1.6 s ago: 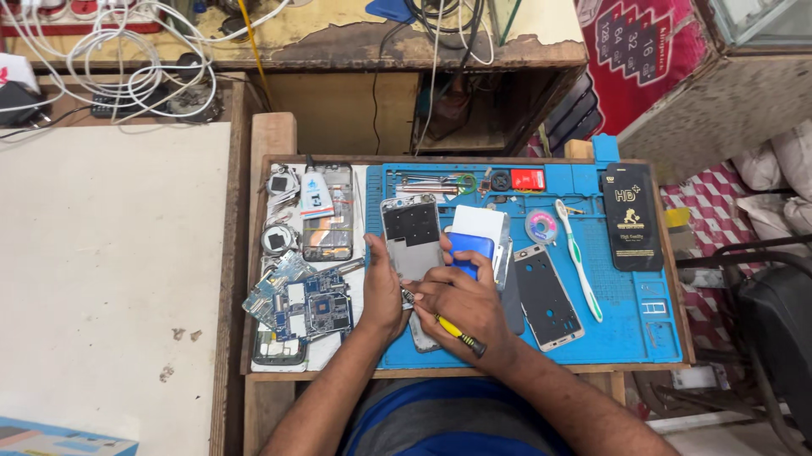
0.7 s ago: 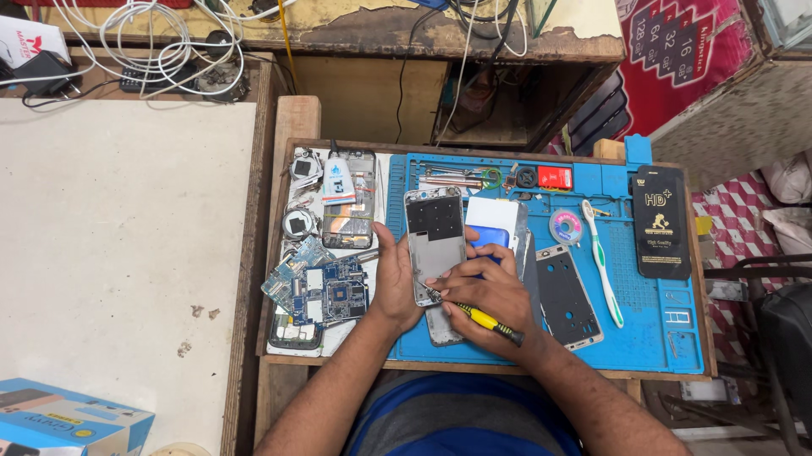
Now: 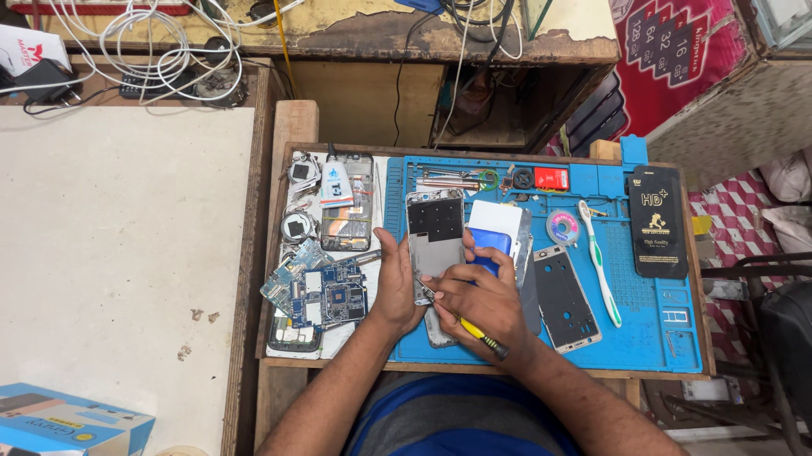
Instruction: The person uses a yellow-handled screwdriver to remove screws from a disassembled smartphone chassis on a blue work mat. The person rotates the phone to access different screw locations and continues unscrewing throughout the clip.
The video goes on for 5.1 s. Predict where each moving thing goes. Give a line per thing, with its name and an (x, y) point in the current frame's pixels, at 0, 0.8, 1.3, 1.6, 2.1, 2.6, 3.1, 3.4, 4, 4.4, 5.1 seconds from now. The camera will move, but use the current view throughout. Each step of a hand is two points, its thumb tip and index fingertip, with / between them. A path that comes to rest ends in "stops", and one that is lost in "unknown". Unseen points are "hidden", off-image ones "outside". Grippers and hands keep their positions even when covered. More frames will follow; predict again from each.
yellow-handled screwdriver: (468, 326) (472, 325) (479, 325) (474, 323) (483, 322) (481, 322) (478, 321) (478, 322) (484, 314) (482, 321) (476, 319)
right hand: (436, 305)/(437, 298) (440, 310)/(440, 303) (445, 310)/(445, 304) (441, 310)/(442, 302) (447, 311)/(448, 302) (447, 309)/(448, 302) (444, 311)/(442, 304) (444, 309)/(446, 303) (450, 303)/(454, 297) (446, 309)/(450, 305) (442, 303)/(443, 297)

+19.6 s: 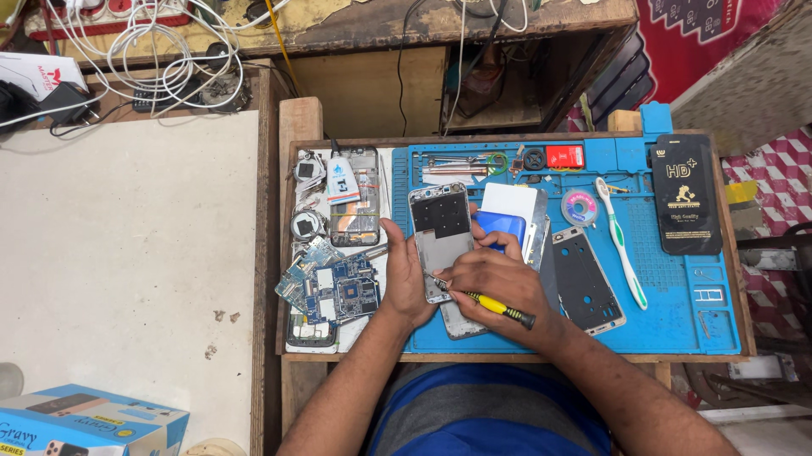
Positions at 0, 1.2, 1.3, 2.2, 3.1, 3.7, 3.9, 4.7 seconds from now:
yellow-handled screwdriver: (488, 303) (492, 303) (497, 299) (495, 299) (495, 296) (513, 291) (513, 289) (503, 304)
right hand: (450, 297)/(453, 290) (456, 299)/(455, 291) (459, 296)/(460, 288) (457, 293)/(458, 286) (455, 295)/(456, 286) (472, 292)/(471, 286) (473, 293)/(473, 285) (459, 307)/(464, 286)

